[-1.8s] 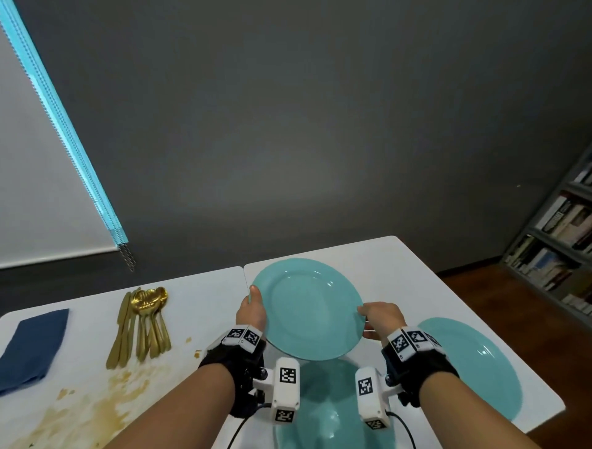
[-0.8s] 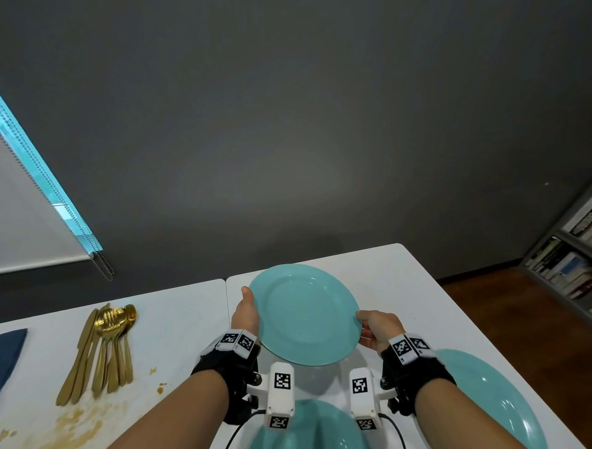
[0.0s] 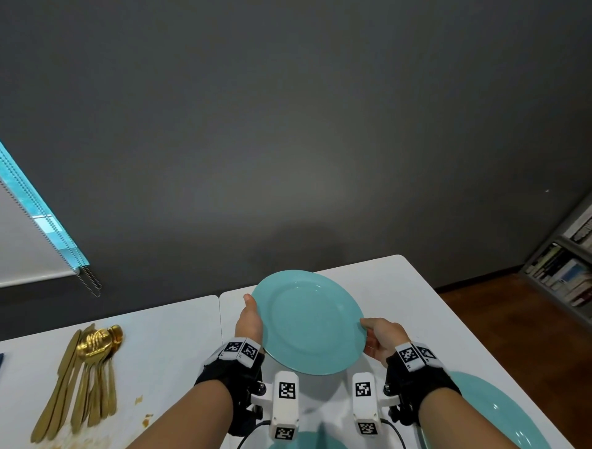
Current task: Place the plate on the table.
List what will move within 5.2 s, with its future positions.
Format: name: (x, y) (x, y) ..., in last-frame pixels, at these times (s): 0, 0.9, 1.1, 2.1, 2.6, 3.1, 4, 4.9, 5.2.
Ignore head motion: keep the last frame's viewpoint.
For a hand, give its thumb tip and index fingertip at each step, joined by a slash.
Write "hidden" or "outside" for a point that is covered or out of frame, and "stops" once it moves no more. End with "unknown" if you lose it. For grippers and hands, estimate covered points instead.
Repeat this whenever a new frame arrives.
teal plate: (309, 321) (311, 321) (309, 322) (332, 302) (355, 303) (375, 303) stops
teal plate: hidden hidden hidden (293, 324) (283, 318) (274, 313) (278, 328) (234, 382) (244, 360)
left hand: (246, 291)/(264, 303) (251, 290)/(268, 302) (250, 295)/(266, 307) (244, 298)/(251, 307) unknown
right hand: (359, 327)/(358, 327) (356, 325)/(358, 326) (355, 326)/(357, 328) (375, 315)/(372, 311) unknown

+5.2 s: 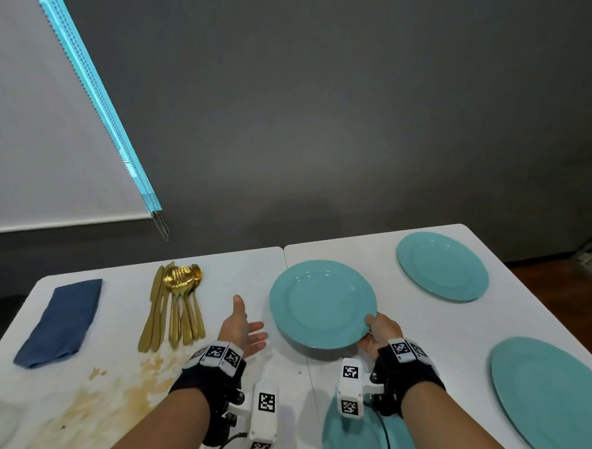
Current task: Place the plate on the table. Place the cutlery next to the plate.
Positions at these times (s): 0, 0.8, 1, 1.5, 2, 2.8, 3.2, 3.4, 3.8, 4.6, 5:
teal plate: (323, 304) (329, 287) stops
left hand: (240, 293)/(250, 313) (242, 293)/(257, 310) (242, 294)/(256, 312) (240, 299)/(256, 315) (249, 303)/(267, 322) (251, 343)/(270, 362) (236, 343)/(258, 360) (221, 337)/(239, 351) (204, 322)/(203, 339) (199, 297)/(166, 298) (194, 303)/(181, 310)
right hand: (364, 322)/(358, 314) (352, 306)/(352, 305) (346, 302)/(349, 300) (343, 301)/(351, 303) (391, 334)/(399, 331) (443, 436)/(439, 422) (429, 408)/(429, 386) (391, 372)/(389, 356) (307, 323)/(301, 325) (250, 304)/(249, 302) (256, 301)/(255, 300)

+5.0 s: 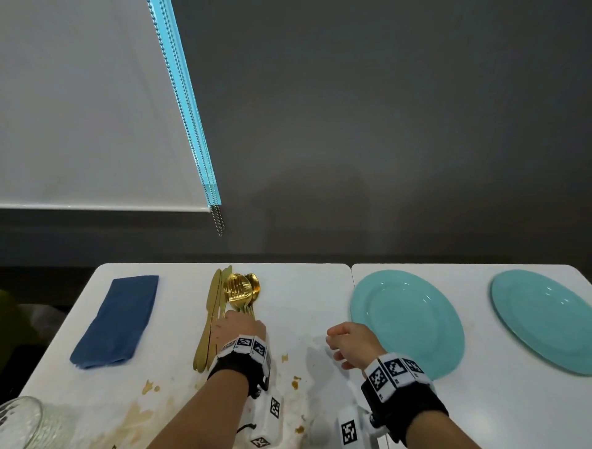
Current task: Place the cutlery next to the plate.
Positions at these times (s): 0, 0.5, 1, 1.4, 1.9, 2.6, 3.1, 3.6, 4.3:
bunch of gold forks and spoons: (241, 307) (259, 308) (320, 314) (404, 356) (462, 410) (480, 414) outside outside outside
gold spoon: hidden hidden hidden hidden (508, 422) outside outside outside outside
left hand: (253, 320)/(237, 324) (258, 328)/(252, 323) (316, 326)/(313, 330) (404, 363)/(401, 364) (467, 422)/(465, 427) (483, 422)/(484, 427) outside outside outside
right hand: (328, 337)/(327, 334) (347, 353)/(346, 353) (373, 353)/(371, 349) (431, 365)/(423, 367) (481, 426)/(485, 438) outside outside outside outside

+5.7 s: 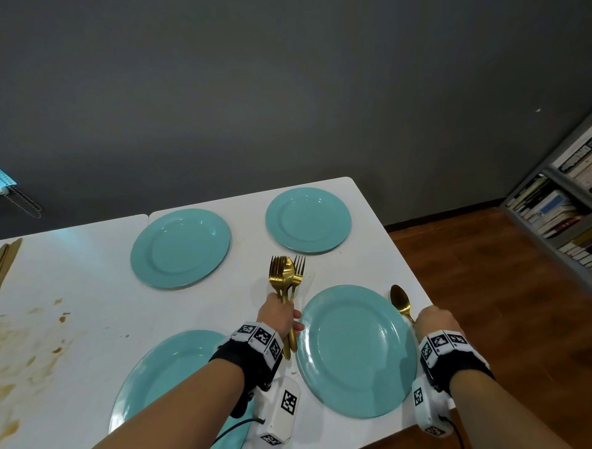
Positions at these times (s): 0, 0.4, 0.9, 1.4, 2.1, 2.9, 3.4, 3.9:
bunch of gold forks and spoons: (286, 296) (286, 298) (243, 308) (191, 323) (185, 324) (187, 324) (186, 313) (222, 282)
gold fork: hidden hidden (267, 315) (289, 370) (294, 358) (292, 357) hidden hidden
gold spoon: hidden hidden hidden hidden hidden hidden (181, 321) (226, 299)
left hand: (288, 299)/(289, 301) (288, 302)/(290, 303) (248, 318)/(249, 317) (190, 330)/(196, 333) (188, 326)/(191, 332) (188, 326)/(193, 331) (184, 319)/(191, 324) (222, 287)/(225, 295)
right hand: (421, 323)/(423, 329) (346, 295)/(344, 300) (266, 306)/(264, 317) (282, 368)/(294, 367) (300, 361)/(307, 363) (303, 361)/(304, 359) (197, 329)/(193, 321) (234, 293)/(236, 293)

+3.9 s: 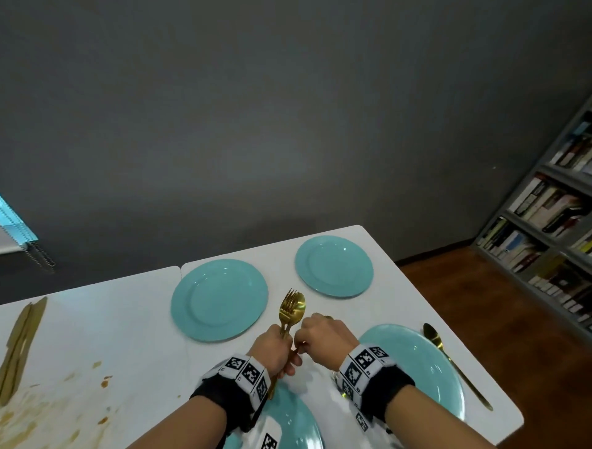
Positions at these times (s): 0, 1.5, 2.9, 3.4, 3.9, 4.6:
bunch of gold forks and spoons: (286, 329) (286, 261) (273, 263) (252, 265) (244, 269) (238, 270)
gold spoon: (303, 344) (366, 254) stops
gold fork: hidden hidden (281, 287) (303, 281) (294, 290) (291, 273)
left hand: (287, 334)/(291, 341) (288, 260)/(290, 263) (274, 265)/(277, 271) (252, 268)/(253, 271) (244, 269)/(249, 274) (237, 269)/(242, 274)
right hand: (300, 339)/(297, 339) (364, 259)/(376, 258) (284, 261)/(281, 266) (312, 269)/(310, 274) (295, 281)/(296, 286) (293, 264)/(291, 269)

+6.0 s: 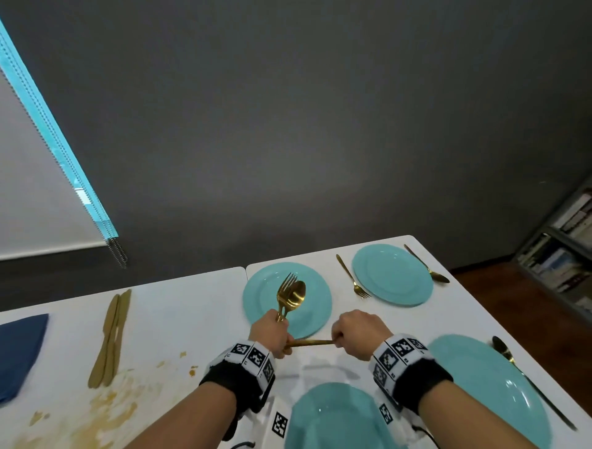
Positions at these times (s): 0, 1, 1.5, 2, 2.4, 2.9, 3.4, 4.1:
bunch of gold forks and spoons: (284, 311) (265, 281) (263, 282) (270, 279) (270, 280) (274, 285) (275, 294) (245, 323)
gold spoon: (322, 343) (334, 287) (326, 279) (329, 284) stops
left hand: (283, 319)/(287, 322) (267, 282)/(271, 286) (266, 282)/(269, 287) (272, 281)/(274, 285) (273, 280)/(275, 285) (269, 287)/(274, 289) (271, 301)/(282, 302) (244, 331)/(255, 332)
right hand: (338, 334)/(333, 339) (336, 291)/(343, 295) (332, 283)/(337, 288) (348, 273)/(351, 277) (353, 273)/(355, 277) (351, 272)/(352, 276) (275, 290)/(270, 294) (254, 320)/(254, 325)

